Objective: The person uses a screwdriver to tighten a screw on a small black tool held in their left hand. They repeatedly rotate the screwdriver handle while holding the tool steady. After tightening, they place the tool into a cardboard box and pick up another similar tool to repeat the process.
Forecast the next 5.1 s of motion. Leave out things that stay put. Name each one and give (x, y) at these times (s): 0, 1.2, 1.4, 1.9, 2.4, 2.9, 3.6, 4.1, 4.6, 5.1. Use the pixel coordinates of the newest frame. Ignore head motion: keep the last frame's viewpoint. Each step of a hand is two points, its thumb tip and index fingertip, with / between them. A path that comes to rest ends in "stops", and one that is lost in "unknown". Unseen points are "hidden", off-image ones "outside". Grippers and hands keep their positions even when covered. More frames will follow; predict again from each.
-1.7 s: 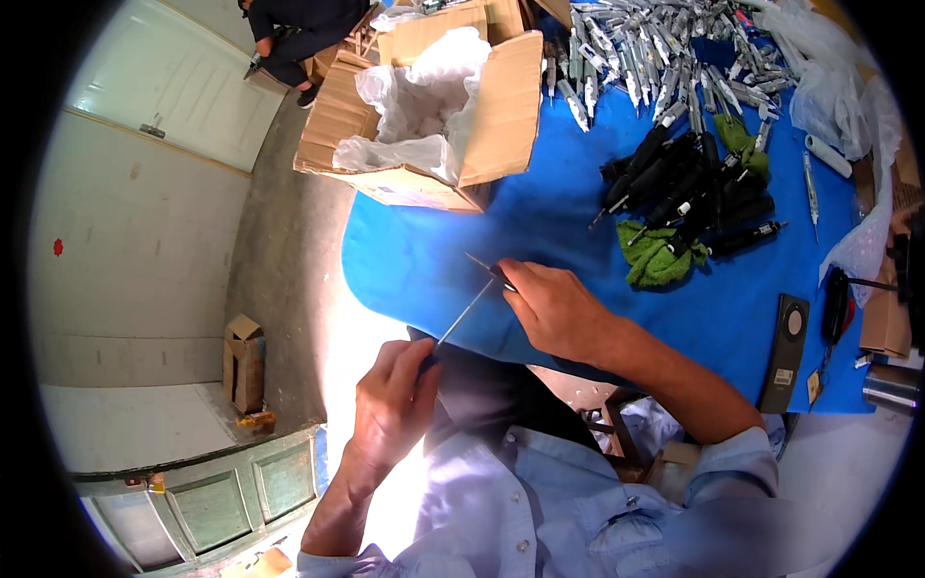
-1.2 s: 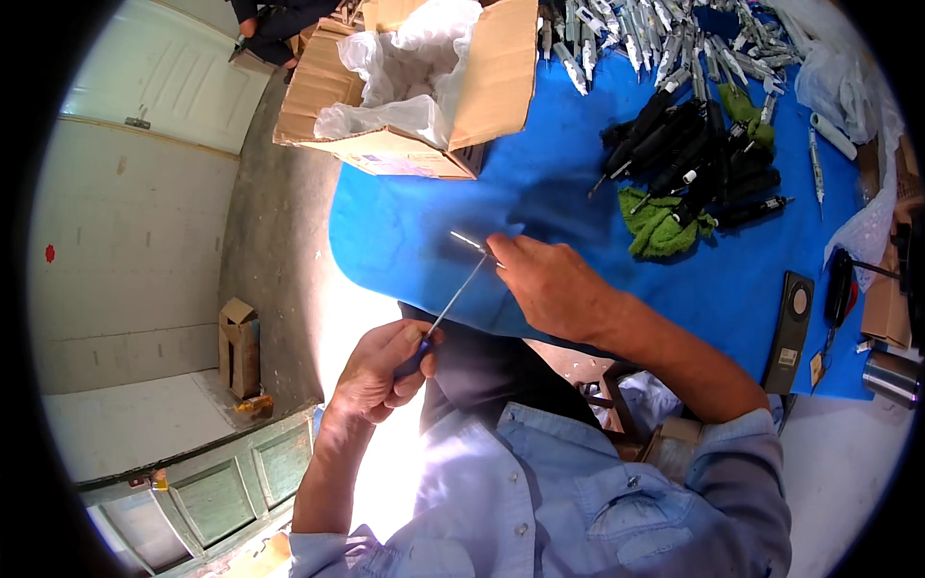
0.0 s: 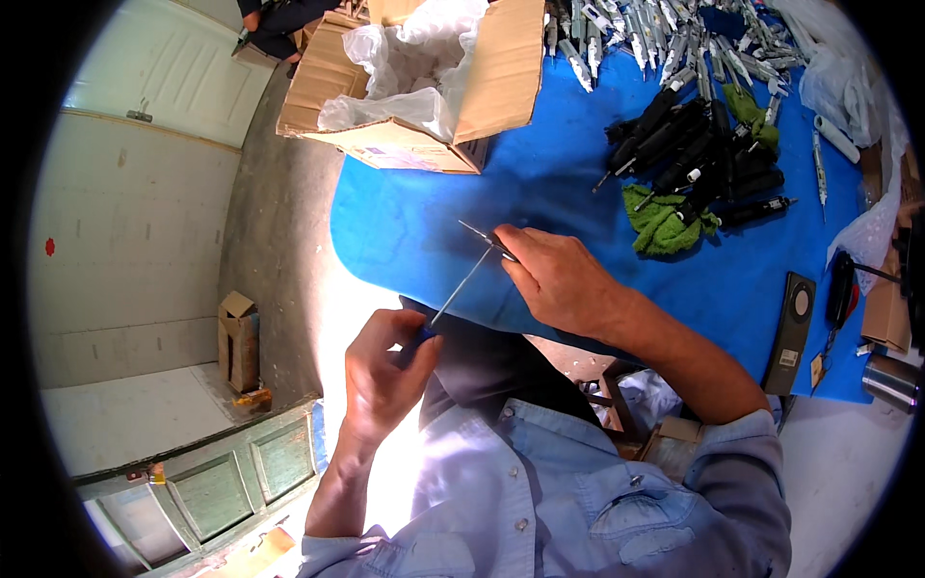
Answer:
blue-handled screwdriver: (432, 322) (438, 332) (440, 333) hidden hidden hidden (442, 338) (463, 320) stops
small black tool with metal tip: (509, 254) (507, 260) (507, 260) (528, 243) (538, 237) (538, 231) (537, 234) stops
left hand: (436, 341)/(420, 318) (424, 329)/(447, 335) (423, 326)/(449, 336) outside outside unknown
right hand: (509, 265)/(502, 234) (509, 271)/(503, 245) (507, 269)/(497, 245) (513, 254)/(505, 241) (520, 246)/(514, 238) (518, 245)/(509, 232) (522, 246)/(500, 236) (520, 247)/(491, 231) stops

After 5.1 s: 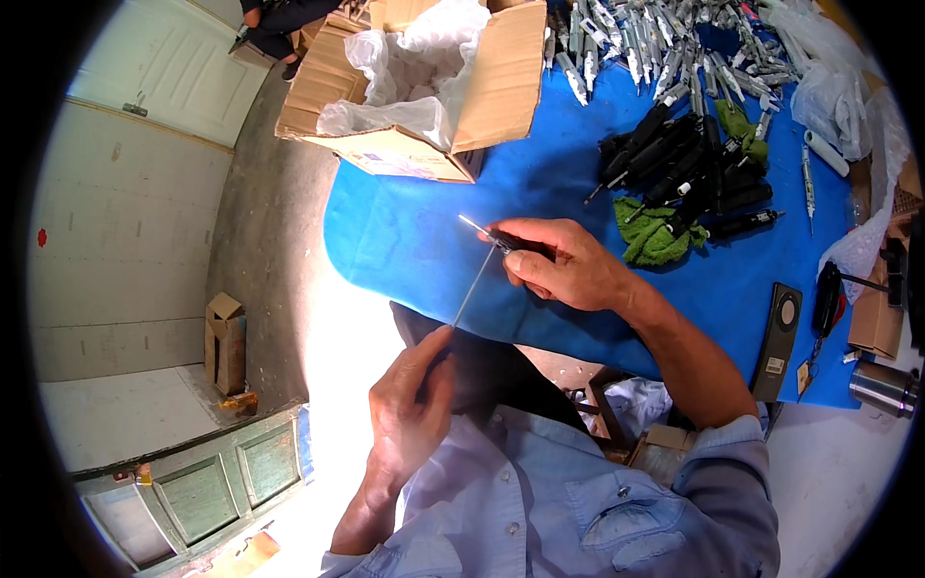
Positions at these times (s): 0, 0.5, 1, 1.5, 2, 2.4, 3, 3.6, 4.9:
blue-handled screwdriver: (452, 327) (450, 329) (442, 340) (442, 340) (433, 338) (433, 338) (431, 336) stops
small black tool with metal tip: (529, 249) (528, 251) (528, 254) (524, 261) stops
left hand: (438, 368)/(441, 330) (438, 367)/(440, 331) (427, 359)/(438, 332) (439, 365)/(432, 336) (412, 341)/(428, 331) (436, 359)/(417, 337) (421, 343)/(422, 332) (417, 335)/(433, 332) (431, 349)/(421, 333)

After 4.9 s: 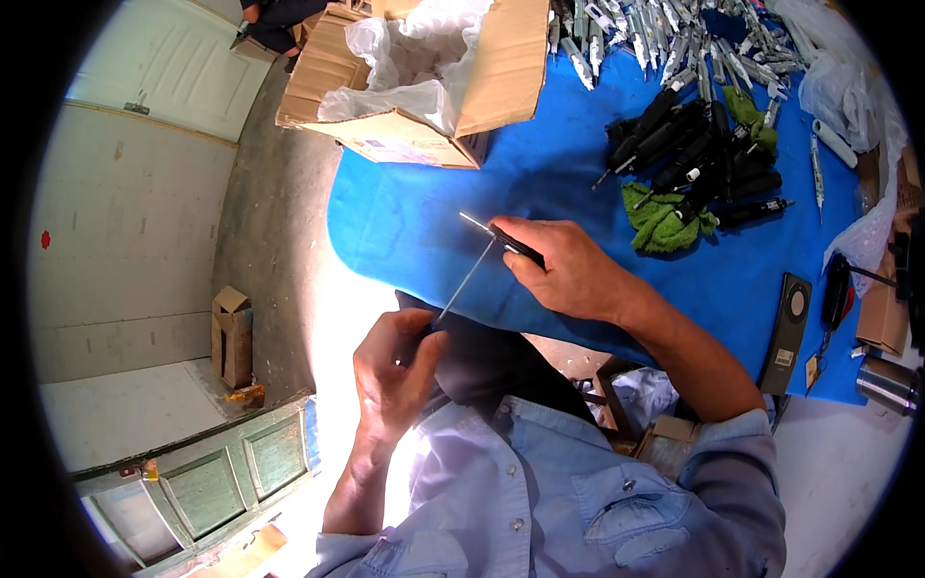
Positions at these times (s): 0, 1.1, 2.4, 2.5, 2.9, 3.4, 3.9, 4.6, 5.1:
blue-handled screwdriver: (438, 318) (440, 329) hidden hidden (370, 431) (420, 405) (441, 392) (424, 384) (439, 375)
small black tool with metal tip: (528, 251) (524, 255) (567, 214) (560, 241) (480, 329) (443, 354) (475, 334) (501, 316) (522, 299)
left hand: (437, 338)/(427, 321) (430, 317)/(444, 309) unknown
right hand: (511, 255)/(496, 224) (509, 259)/(495, 229) (544, 234)/(536, 223) (543, 251)/(535, 238) (459, 328)/(454, 310) (419, 364)/(420, 333) (441, 342)/(447, 310) (481, 318)/(463, 289) (503, 305)/(492, 288)

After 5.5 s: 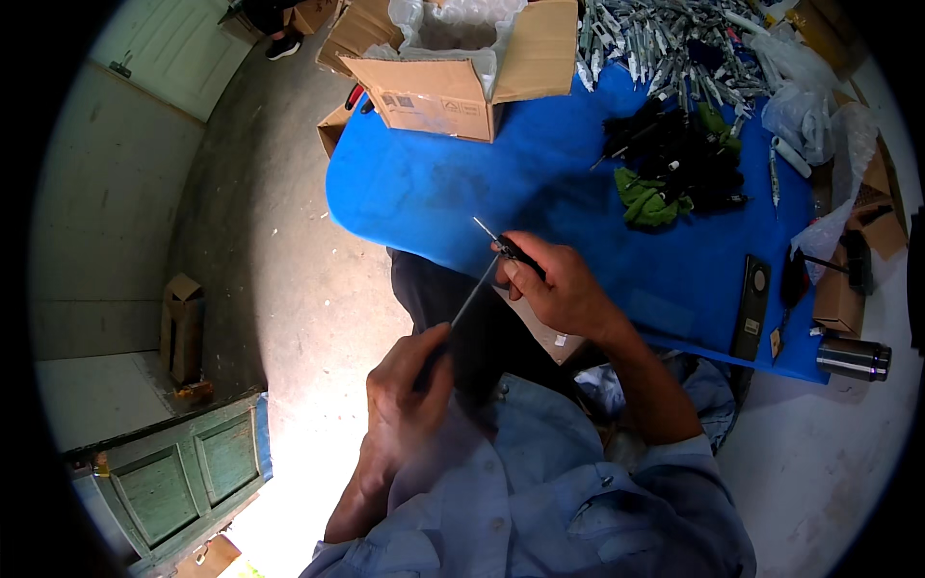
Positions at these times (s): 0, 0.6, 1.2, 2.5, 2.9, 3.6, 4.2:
blue-handled screwdriver: (451, 328) (451, 328) (450, 326) (429, 338) (428, 336) (439, 309) (445, 270)
small black tool with metal tip: (528, 263) (525, 264) (527, 265) (516, 274) (516, 275) (537, 248) (529, 204)
left hand: (442, 361)/(442, 329) (442, 359)/(443, 329) (440, 360)/(442, 330) (417, 339)/(433, 323) (421, 356)/(417, 334) (421, 311)/(426, 298) (434, 271)/(437, 260)
right hand: (516, 264)/(503, 262) (509, 270)/(496, 244) (509, 270)/(496, 244) (506, 276)/(496, 249) (506, 275)/(496, 244) (523, 252)/(514, 225) (514, 203)/(503, 181)

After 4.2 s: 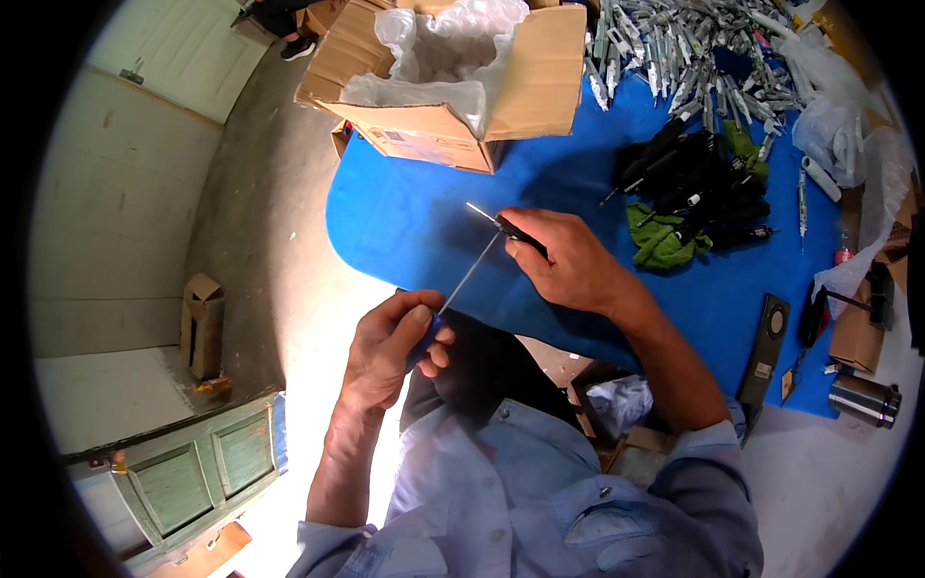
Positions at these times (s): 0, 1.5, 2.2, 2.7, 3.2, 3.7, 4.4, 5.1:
blue-handled screwdriver: (442, 311) (439, 313) (445, 317) (448, 313) (454, 245) (469, 237) (469, 236) (460, 246)
left hand: (429, 314)/(435, 299) (437, 323)/(430, 297) (437, 314)/(446, 305) (449, 320)/(448, 303) (487, 250)/(477, 245) (497, 231)/(489, 236) (484, 232)/(481, 249) (489, 235)/(482, 235)
right hand: (514, 242)/(503, 217) (509, 250)/(500, 223) (510, 250)/(499, 223) (511, 248)/(502, 222) (523, 249)/(507, 221) (528, 249)/(514, 229) (518, 255)/(497, 241) (516, 250)/(491, 235)

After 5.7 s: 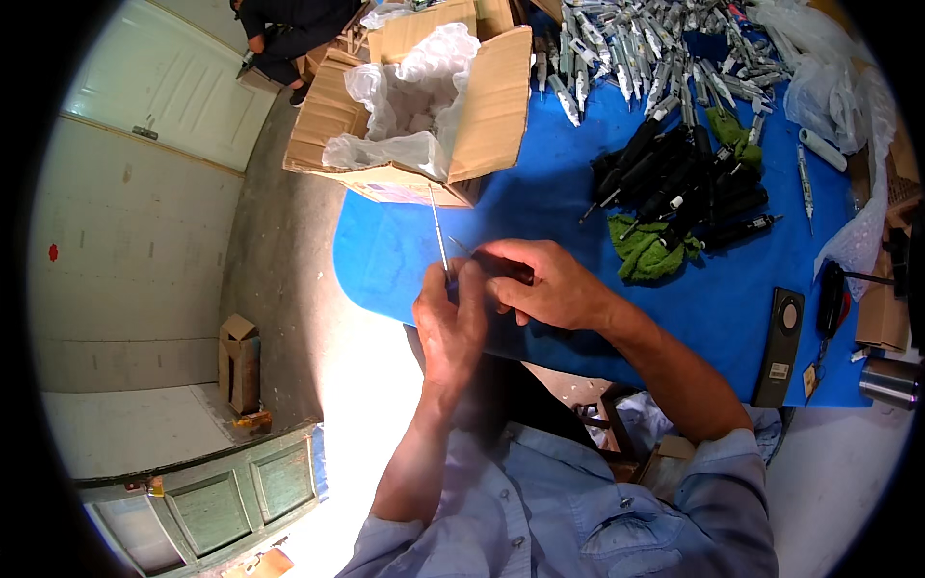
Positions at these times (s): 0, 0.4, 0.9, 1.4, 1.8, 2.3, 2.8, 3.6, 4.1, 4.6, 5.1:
blue-handled screwdriver: (447, 275) (442, 278) (442, 283) (447, 282) (440, 283) (448, 277) (444, 281) (440, 281) (449, 276) (428, 286) (276, 160)
small black tool with metal tip: (510, 270) (508, 274) (506, 275) (504, 274) (509, 269) (506, 272) (508, 272) (509, 269) (508, 272) (515, 269) (522, 286)
left hand: (472, 263)/(473, 273) (460, 260)/(480, 281) (464, 266)/(474, 282) (453, 265)/(479, 286) (463, 265)/(476, 277) (459, 263)/(480, 285) (467, 265)/(476, 278) (461, 264)/(473, 274) (461, 261)/(483, 277) (441, 270)/(458, 293) (314, 131)/(322, 153)

